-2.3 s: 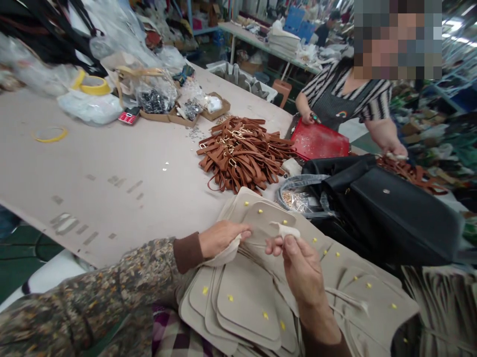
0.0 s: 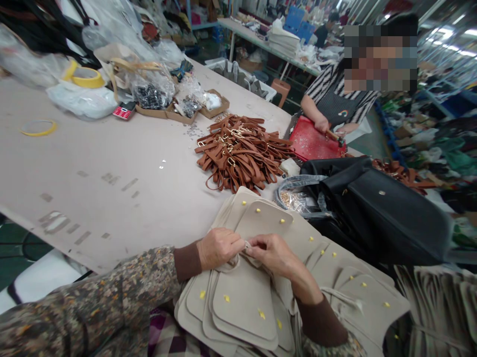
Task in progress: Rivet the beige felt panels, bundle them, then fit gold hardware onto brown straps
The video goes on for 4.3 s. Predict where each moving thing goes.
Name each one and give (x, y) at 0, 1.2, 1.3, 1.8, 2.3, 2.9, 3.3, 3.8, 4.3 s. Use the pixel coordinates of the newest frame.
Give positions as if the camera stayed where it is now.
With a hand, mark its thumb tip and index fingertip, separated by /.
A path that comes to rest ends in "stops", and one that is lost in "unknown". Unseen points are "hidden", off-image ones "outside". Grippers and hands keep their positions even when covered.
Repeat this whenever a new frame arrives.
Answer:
beige cloth tying strip: (244, 250) (232, 239) (230, 241) (224, 245) (227, 243) (224, 241) (220, 244) (239, 213) (266, 170)
left hand: (241, 245)/(235, 251) (193, 202)/(202, 228) (204, 203)/(215, 228) (212, 203)/(211, 220) (209, 202)/(207, 219) (208, 201)/(205, 219) (207, 195)/(205, 213) unknown
right hand: (249, 250)/(250, 254) (279, 240)/(270, 254) (278, 232)/(268, 246) (264, 240)/(260, 260) (271, 240)/(270, 260) (273, 240)/(273, 260) (262, 248)/(261, 270) unknown

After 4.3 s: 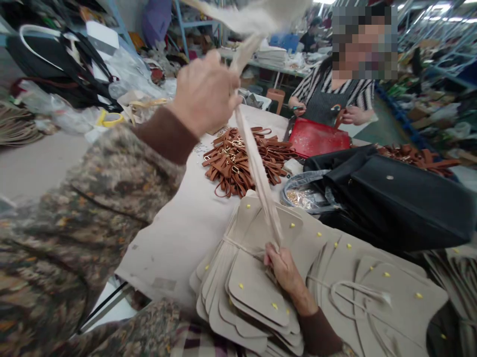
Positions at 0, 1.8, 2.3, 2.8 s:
beige cloth tying strip: (257, 169) hidden hidden (252, 248)

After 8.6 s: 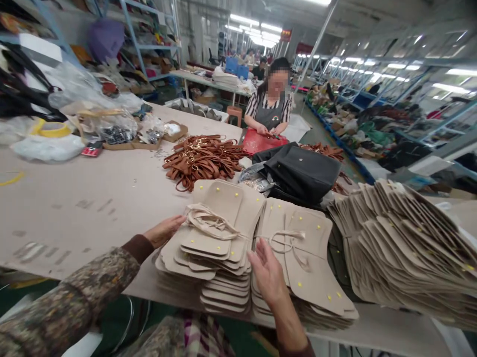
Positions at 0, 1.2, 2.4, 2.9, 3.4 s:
stack of beige felt panels: (212, 240) (192, 243) (264, 232) (312, 261) (306, 253)
beige cloth tying strip: (211, 222) (189, 231) (261, 218) (314, 235) (305, 233)
left hand: (190, 219)/(192, 219) (168, 225)/(178, 224) unknown
right hand: (252, 251)/(260, 239) (226, 236)/(230, 241) (355, 232)/(321, 221) (363, 257)/(343, 254) (363, 260)/(343, 252)

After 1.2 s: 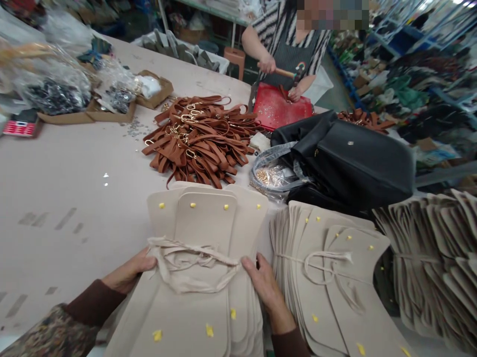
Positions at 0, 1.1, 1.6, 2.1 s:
stack of beige felt panels: (200, 273) outside (385, 321) (363, 295)
beige cloth tying strip: (194, 263) hidden (401, 295) (373, 276)

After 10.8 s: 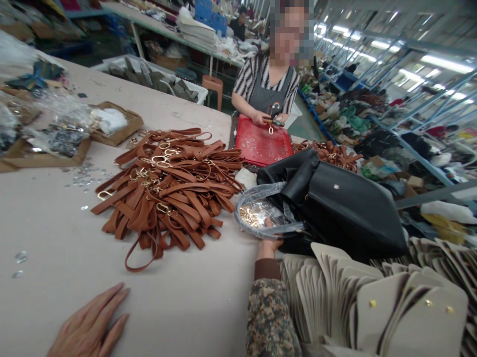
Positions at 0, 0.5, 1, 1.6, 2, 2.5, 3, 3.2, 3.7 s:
white-labelled bag of gold rivets: (261, 214) (260, 213) (262, 222) (228, 291) (190, 313) (77, 304) outside outside outside
small clear bag of gold rivets: (250, 216) (249, 215) (239, 232) (186, 314) outside outside outside (129, 356) (134, 348)
left hand: (116, 321)/(127, 293) (119, 328)/(124, 294) (121, 318)/(129, 289) (115, 328)/(123, 302) (118, 326)/(135, 285) (60, 332)/(88, 321) outside/(12, 327) outside/(3, 333) outside
right hand: (275, 219)/(274, 218) (273, 218)/(268, 216) (262, 233)/(257, 235) (220, 312)/(221, 311) (177, 351)/(184, 339) outside/(160, 328) outside/(147, 350) outside/(142, 353) outside/(151, 355)

